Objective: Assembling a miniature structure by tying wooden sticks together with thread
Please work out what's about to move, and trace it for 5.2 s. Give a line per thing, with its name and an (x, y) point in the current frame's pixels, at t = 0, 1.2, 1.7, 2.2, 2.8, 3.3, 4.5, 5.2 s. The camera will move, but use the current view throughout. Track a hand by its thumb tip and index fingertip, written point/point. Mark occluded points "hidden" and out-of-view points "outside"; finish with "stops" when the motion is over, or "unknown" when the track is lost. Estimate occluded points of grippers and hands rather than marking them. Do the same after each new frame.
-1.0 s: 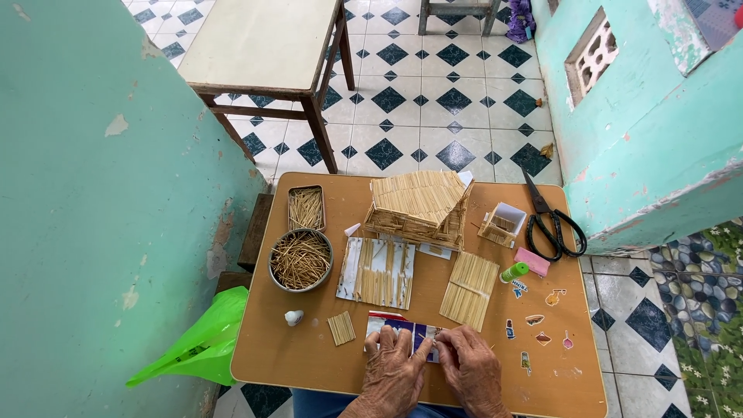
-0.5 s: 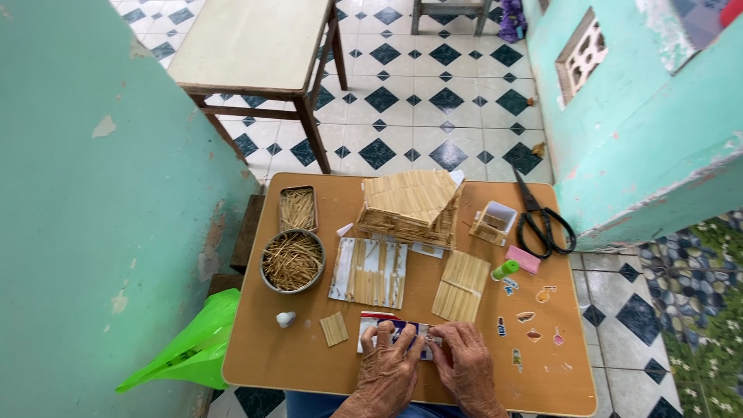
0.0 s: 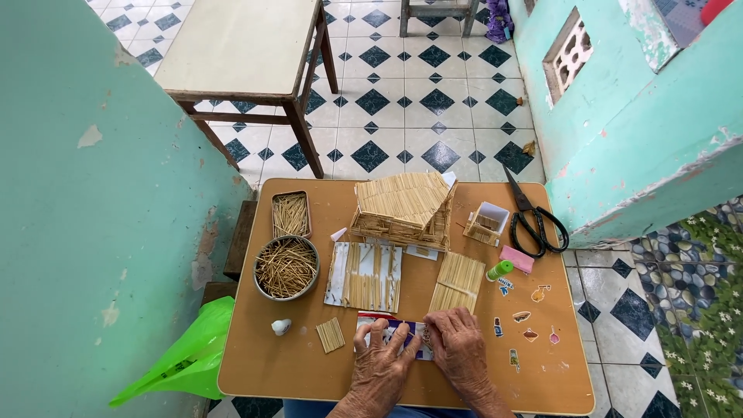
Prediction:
left hand: (396, 364)/(417, 335) (396, 361)/(411, 331) (399, 358)/(411, 327) (402, 352)/(413, 328) (401, 353)/(412, 328) (401, 353)/(413, 335) (404, 347)/(407, 329) (406, 325)/(410, 329)
right hand: (426, 325)/(428, 317) (435, 351)/(422, 330) (436, 349)/(421, 331) (440, 350)/(425, 337) (432, 348)/(434, 323) (434, 336)/(435, 335) (429, 325)/(427, 318) (421, 341)/(430, 321)

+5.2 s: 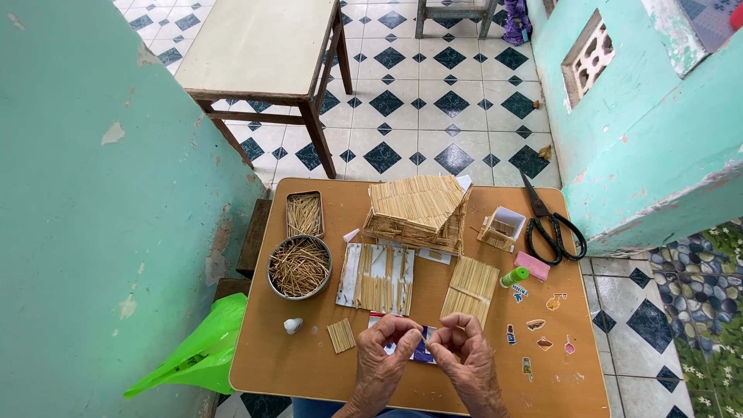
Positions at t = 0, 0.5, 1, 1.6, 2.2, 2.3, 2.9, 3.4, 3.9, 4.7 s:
thin wooden stick: (425, 340) (426, 342) (425, 331) (428, 328) (432, 336) (432, 339) (431, 349) (433, 337) (438, 346) (483, 364)
left hand: (417, 329)/(421, 333) (421, 322)/(422, 334) (421, 320)/(421, 329) (424, 318)/(422, 329) (425, 318)/(423, 328) (415, 310)/(413, 320) (430, 330)/(429, 336) (433, 324)/(426, 332) (422, 315)/(418, 323) (423, 313)/(419, 322)
right hand: (432, 345)/(441, 325) (436, 343)/(423, 343) (428, 341)/(423, 337) (430, 339)/(430, 344) (440, 345)/(443, 346) (438, 346)/(441, 347) (434, 341)/(427, 354) (433, 342)/(433, 349) (442, 351)/(442, 354) (638, 355)/(701, 331)

